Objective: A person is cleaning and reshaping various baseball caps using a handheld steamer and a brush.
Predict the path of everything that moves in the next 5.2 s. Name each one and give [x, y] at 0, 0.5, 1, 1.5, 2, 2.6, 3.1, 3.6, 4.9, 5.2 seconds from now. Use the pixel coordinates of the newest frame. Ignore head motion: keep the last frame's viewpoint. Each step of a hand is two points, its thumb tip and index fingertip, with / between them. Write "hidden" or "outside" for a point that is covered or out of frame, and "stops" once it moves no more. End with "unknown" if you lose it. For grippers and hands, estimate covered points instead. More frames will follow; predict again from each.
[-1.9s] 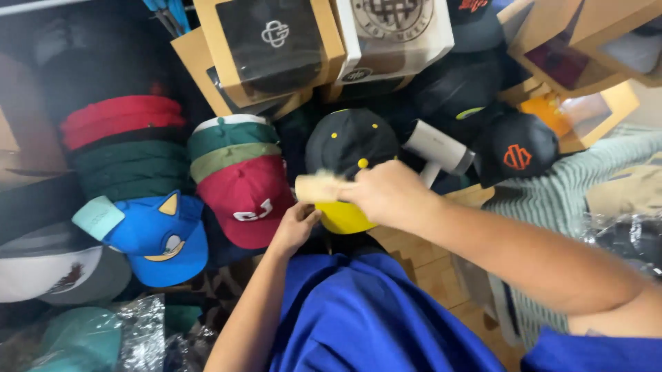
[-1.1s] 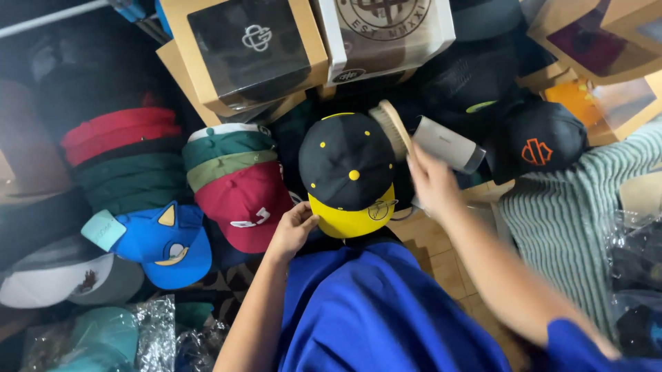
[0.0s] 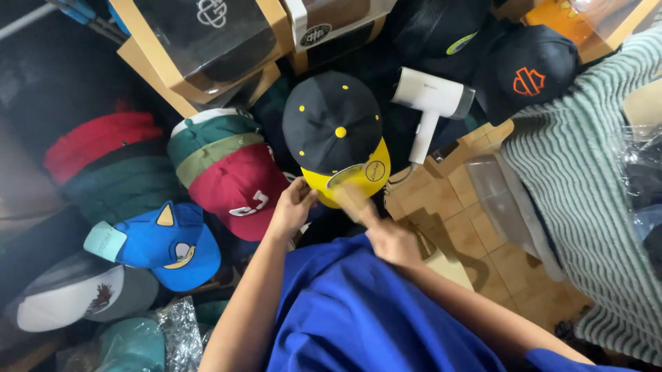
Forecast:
wooden cap brush: [354, 200] [427, 156] [313, 202] [400, 120] [391, 131] stops
white handheld steamer: [431, 97] [431, 97] [431, 97] [431, 97] [433, 96] [430, 75] [397, 30] [334, 61] [425, 93] [425, 66]
black cap with yellow brim: [337, 136] [337, 138] [335, 134] [338, 139] [339, 139] [360, 124] [361, 128] [363, 138] [354, 128] [350, 131]
left hand: [318, 190]/[320, 180] [319, 190]/[321, 181] [314, 196]/[315, 183] [320, 193]/[322, 182] [322, 192]/[322, 182] [338, 111]/[322, 89] [328, 113]/[310, 91] [318, 127]/[303, 101] stops
right hand: [368, 234]/[366, 221] [428, 184]/[428, 185] [348, 213]/[331, 212] [409, 155]/[414, 141] [413, 128]/[416, 131] [441, 118]/[438, 108] [426, 90]/[420, 48] [392, 85]/[358, 48] [437, 135]/[434, 127] [444, 115]/[441, 98]

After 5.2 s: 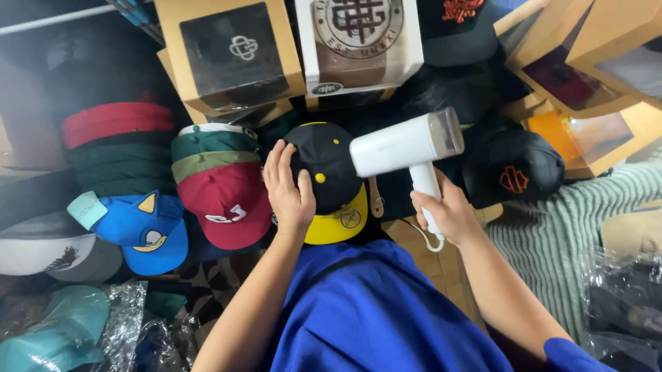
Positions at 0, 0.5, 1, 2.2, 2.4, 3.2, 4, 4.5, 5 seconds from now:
white handheld steamer: [407, 145] [302, 113] [249, 155] [224, 165] [226, 184] [279, 252] [308, 252] [293, 250] [394, 228]
black cap with yellow brim: [325, 181] [317, 193] [308, 191] [307, 183] [307, 182] [320, 184] stops
left hand: [300, 170]/[290, 145] [304, 178]/[273, 148] [269, 183]/[263, 171] [238, 190]/[238, 178] [245, 206]/[244, 200] [305, 249]/[309, 251] [332, 255]/[299, 255] [312, 245]/[289, 240] [399, 236]/[363, 224]
right hand: [411, 192]/[417, 175] [318, 181]/[329, 132] [321, 165]/[310, 146] [323, 161]/[315, 138] [324, 161]/[315, 140] [346, 216]/[318, 213] [359, 202]/[352, 216] [358, 203]/[352, 220] [353, 206]/[348, 221]

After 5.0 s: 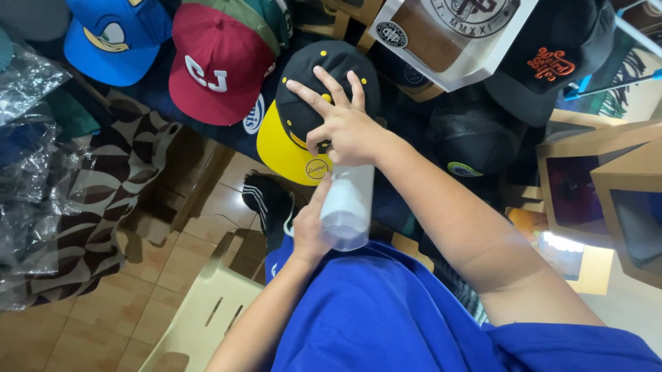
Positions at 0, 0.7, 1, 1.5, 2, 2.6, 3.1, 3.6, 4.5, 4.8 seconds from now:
white handheld steamer: [348, 204] [258, 171] [249, 157] [241, 111] [293, 91] [248, 101] [257, 175] [286, 192] [408, 194] [386, 201]
left hand: [345, 215]/[324, 178] [283, 191]/[278, 180] [293, 164]/[278, 165] [277, 137]/[242, 92] [307, 124]/[266, 66] [300, 139]/[281, 114] [283, 192]/[281, 189] [307, 214]/[284, 191] [334, 169]/[312, 151] [332, 160]/[327, 163]
right hand: [331, 151]/[316, 159] [339, 138]/[283, 107] [341, 140]/[286, 87] [337, 136]/[295, 72] [336, 123]/[329, 46] [338, 122]/[322, 49] [339, 125]/[313, 50] [359, 165]/[333, 147] [387, 215]/[384, 229] [369, 226]/[373, 239]

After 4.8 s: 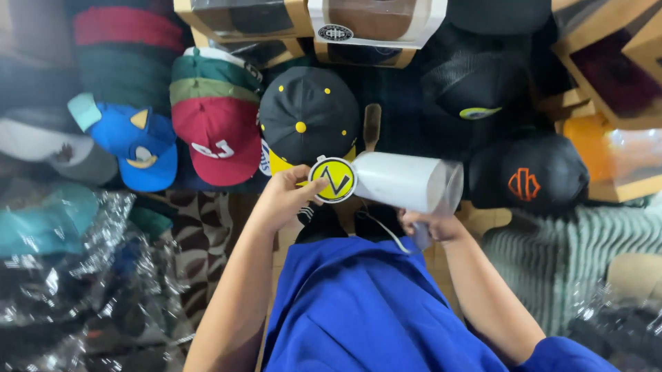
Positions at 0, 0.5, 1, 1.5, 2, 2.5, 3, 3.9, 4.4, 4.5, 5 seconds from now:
white handheld steamer: [405, 184] [362, 205] [315, 214] [351, 207] [378, 189] [393, 165] [396, 168] [312, 218] [384, 189] [392, 181] [409, 129]
black cap with yellow brim: [308, 124] [308, 124] [319, 134] stops
round cap hang tag: [333, 180] [312, 141] [319, 128] [321, 131] [321, 131] [328, 124] [327, 124] [306, 130] [305, 131] [305, 129] [303, 121]
left hand: [328, 179]/[328, 181] [310, 147]/[311, 138] [322, 120]/[328, 98] [323, 125]/[329, 93] [322, 123]/[328, 91] [324, 121]/[330, 91] [325, 123]/[330, 90] [318, 126]/[321, 94] [317, 126]/[322, 95] [317, 126]/[321, 94] [319, 125]/[317, 92]
right hand: [399, 214]/[408, 224] [332, 233]/[337, 235] [323, 234]/[322, 237] [329, 229]/[321, 232] [344, 198]/[349, 204] [379, 194]/[374, 191] [376, 193]/[377, 196] [312, 245]/[323, 238] [364, 215]/[362, 205] [370, 207]/[367, 199] [404, 170]/[396, 164]

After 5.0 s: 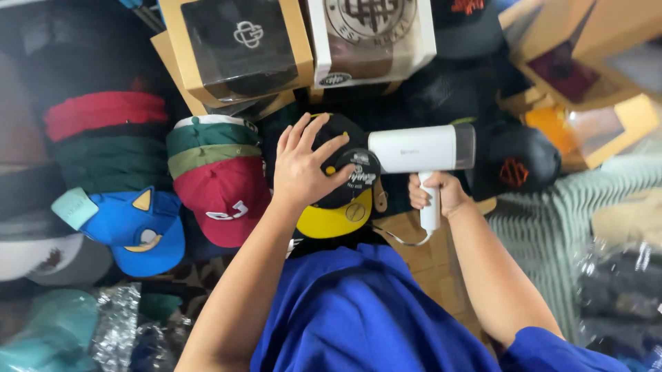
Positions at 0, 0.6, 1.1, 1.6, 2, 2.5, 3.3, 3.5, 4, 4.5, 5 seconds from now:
wooden cap brush: [380, 194] [380, 194] [380, 194] [380, 194] [380, 194] [380, 194] [388, 148] [399, 132] [376, 113] [387, 180] [385, 140]
white handheld steamer: [420, 150] [383, 107] [307, 136] [338, 116] [422, 154] [430, 154] stops
round cap hang tag: [358, 169] [357, 185] [354, 191] [350, 193] [351, 193] [351, 194] [349, 191] [343, 195] [336, 193] stops
left hand: [351, 166]/[346, 138] [347, 190]/[330, 167] [344, 193]/[344, 182] [339, 200]/[339, 184] [338, 202]/[337, 186] [338, 202]/[337, 188] [343, 187]/[304, 138] [336, 194]/[299, 137] [331, 193]/[297, 131] stops
right hand: [427, 187]/[416, 184] [397, 145]/[413, 148] [326, 162]/[334, 146] [354, 155]/[373, 141] [423, 191]/[436, 210] [415, 172]/[409, 180] [389, 177]/[390, 174] [406, 172]/[404, 176] [387, 142]/[381, 136] [398, 202]/[391, 188] [385, 174]/[386, 153]

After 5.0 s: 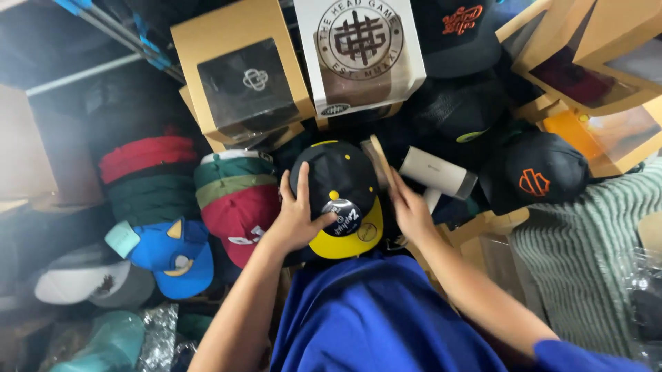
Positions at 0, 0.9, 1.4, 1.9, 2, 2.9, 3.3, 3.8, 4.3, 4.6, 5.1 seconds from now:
wooden cap brush: [379, 163] [372, 202] [288, 251] [335, 242] [378, 178] [306, 263] [317, 210] [329, 153] [344, 138] [387, 203] [389, 204]
round cap hang tag: [340, 218] [342, 203] [341, 202] [338, 199] [336, 204] hidden hidden hidden hidden hidden hidden
left hand: [335, 216]/[302, 163] [337, 200]/[319, 159] [335, 199]/[319, 157] [331, 200]/[320, 161] [328, 199]/[317, 162] [330, 244]/[318, 228] [326, 247]/[326, 240] [320, 255]/[324, 243] [310, 226]/[311, 219] [310, 217]/[308, 214] [309, 217]/[306, 216]
right hand: [390, 193]/[390, 173] [377, 222]/[390, 204] [315, 249]/[296, 233] [376, 262]/[370, 246] [397, 207]/[401, 186] [302, 221]/[297, 224] [274, 208]/[279, 199] [376, 165]/[372, 143] [376, 161]/[374, 138] [408, 230]/[408, 212] [410, 235]/[413, 215]

